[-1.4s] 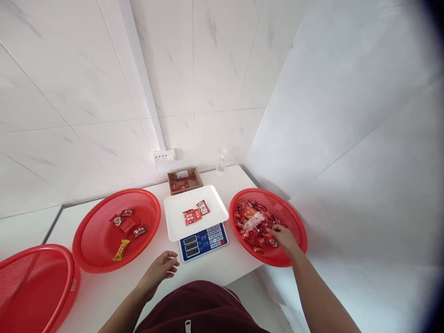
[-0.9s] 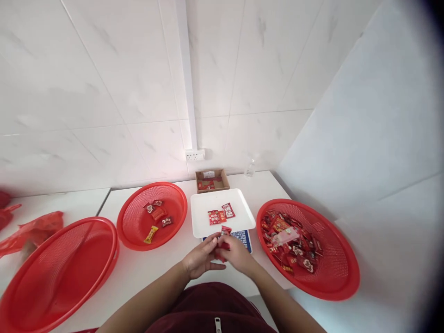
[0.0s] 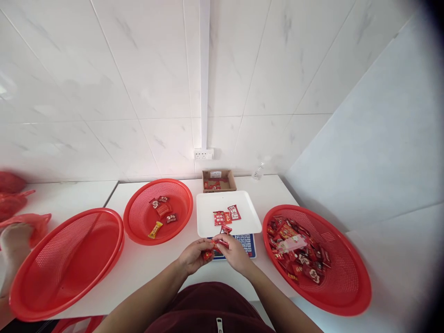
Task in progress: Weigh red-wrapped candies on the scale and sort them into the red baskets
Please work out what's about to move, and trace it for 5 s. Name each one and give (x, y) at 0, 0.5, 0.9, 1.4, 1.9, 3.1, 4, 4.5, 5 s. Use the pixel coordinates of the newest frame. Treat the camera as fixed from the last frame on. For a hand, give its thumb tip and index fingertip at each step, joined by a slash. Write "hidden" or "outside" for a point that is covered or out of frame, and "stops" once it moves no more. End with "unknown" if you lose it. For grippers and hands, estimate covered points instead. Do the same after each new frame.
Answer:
small dark red candy: (226, 230) (232, 223) (230, 221) stops
small orange-red candy: (214, 244) (203, 246) (198, 247) (204, 249) (242, 227) (238, 219) (238, 219) (238, 219) hidden
red candy packet: (207, 255) (195, 258) (189, 260) (196, 262) (192, 263) (213, 266) (197, 256) (223, 237) (239, 226)
left hand: (214, 244)/(212, 243) (198, 246)/(197, 243) (193, 247)/(191, 244) (205, 251)/(202, 249) (201, 238)/(202, 247) (217, 260)/(212, 269) (199, 251)/(195, 259) (209, 245)/(207, 242) (199, 249)/(198, 241)
right hand: (218, 243)/(212, 241) (236, 229)/(231, 221) (232, 224)/(230, 214) (207, 248)/(203, 245) (242, 229)/(239, 226) (215, 257)/(218, 268) (232, 248)/(230, 249) (225, 235)/(226, 237) (234, 235)/(232, 224)

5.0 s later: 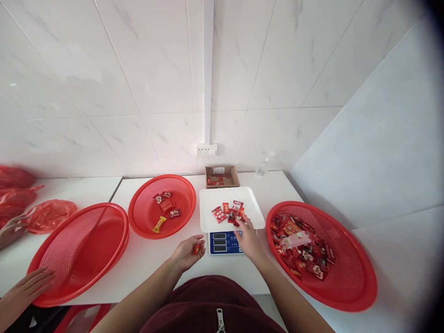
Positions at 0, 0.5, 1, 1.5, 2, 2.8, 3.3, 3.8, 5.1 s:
red plastic basket: (79, 254) (79, 254) (79, 254) (79, 254) (79, 254) (151, 225) (158, 226) stops
bunch of red-wrapped candies: (228, 213) (228, 213) (228, 213) (228, 213) (228, 213) (228, 213) (226, 210) (230, 208) (234, 202)
left hand: (202, 243)/(201, 236) (213, 243)/(210, 234) (188, 239)/(187, 238) (168, 235)/(168, 233) (138, 248)/(125, 239) (178, 247)/(180, 234) (186, 252)/(188, 237) stops
right hand: (237, 230)/(235, 220) (214, 242)/(216, 240) (249, 233)/(245, 229) (261, 234)/(257, 229) (258, 234)/(254, 230) (228, 222)/(230, 209) (238, 209)/(235, 206) (203, 200)/(201, 198) (233, 198)/(236, 197)

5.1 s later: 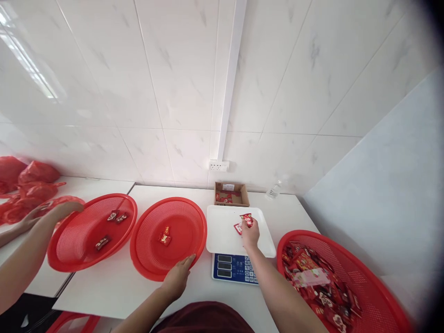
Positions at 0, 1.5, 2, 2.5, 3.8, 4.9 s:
red plastic basket: (169, 238) (169, 236) (165, 207) stops
bunch of red-wrapped candies: (244, 223) (164, 216) stops
pale pink wrapper: (311, 278) (311, 278) (313, 273) (315, 268) hidden hidden
left hand: (187, 273)/(195, 256) (187, 271)/(195, 254) (179, 231)/(181, 220) (198, 253)/(200, 241) (212, 266)/(215, 256) (254, 294)/(248, 291)
right hand: (243, 218)/(245, 217) (207, 215)/(205, 212) unknown

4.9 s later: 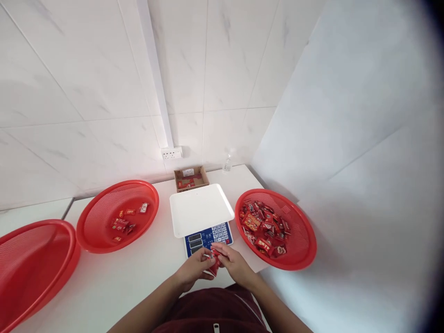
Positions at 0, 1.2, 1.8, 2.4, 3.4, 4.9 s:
puffy red candy packet: (216, 260) (193, 213) stops
red and white candy packet: hidden hidden (276, 215) (221, 228) (212, 209) (212, 209)
large red and gold snack packet: hidden hidden hidden (216, 250) (203, 261) (205, 219)
left hand: (217, 257)/(215, 257) (203, 228)/(199, 225) (203, 233)/(201, 231) (217, 226)/(215, 224) (198, 248)/(199, 252) (183, 267)/(181, 249)
right hand: (216, 256)/(210, 244) (250, 226)/(253, 212) (271, 214)/(273, 212) (218, 228)/(218, 223) (195, 252)/(203, 260) (207, 238)/(207, 242)

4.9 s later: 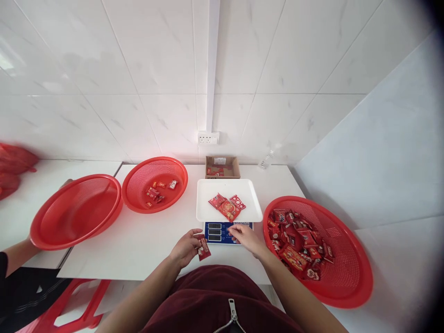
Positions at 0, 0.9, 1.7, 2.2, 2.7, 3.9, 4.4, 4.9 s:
red plastic basket: (76, 211) (76, 211) (76, 211) (76, 211) (76, 211) (76, 211) (76, 211) (68, 221)
red plastic basket: (155, 184) (155, 184) (155, 184) (155, 184) (155, 184) (155, 184) (155, 184) (151, 226)
small dark red candy packet: (203, 249) (229, 191) stops
left hand: (200, 247)/(200, 230) (203, 235)/(201, 230) (202, 236)/(199, 232) (204, 235)/(202, 233) (205, 237)/(202, 234) (191, 237)/(190, 234) (137, 202)/(112, 200) (124, 215)/(119, 209)
right hand: (228, 230)/(226, 233) (243, 212)/(240, 209) unknown

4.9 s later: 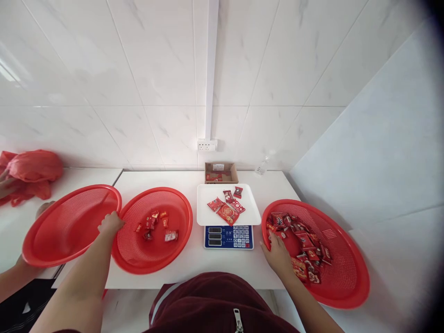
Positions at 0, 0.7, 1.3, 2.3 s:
red plastic basket: (72, 225) (157, 194) (162, 199) (162, 199)
red plastic basket: (153, 229) (70, 247) stops
left hand: (125, 220)/(120, 214) (121, 215)/(128, 204) (140, 208)/(136, 199) (188, 209)/(186, 199)
right hand: (264, 242)/(269, 232) (263, 241)/(268, 232) (263, 241)/(268, 233) (251, 234)/(253, 222)

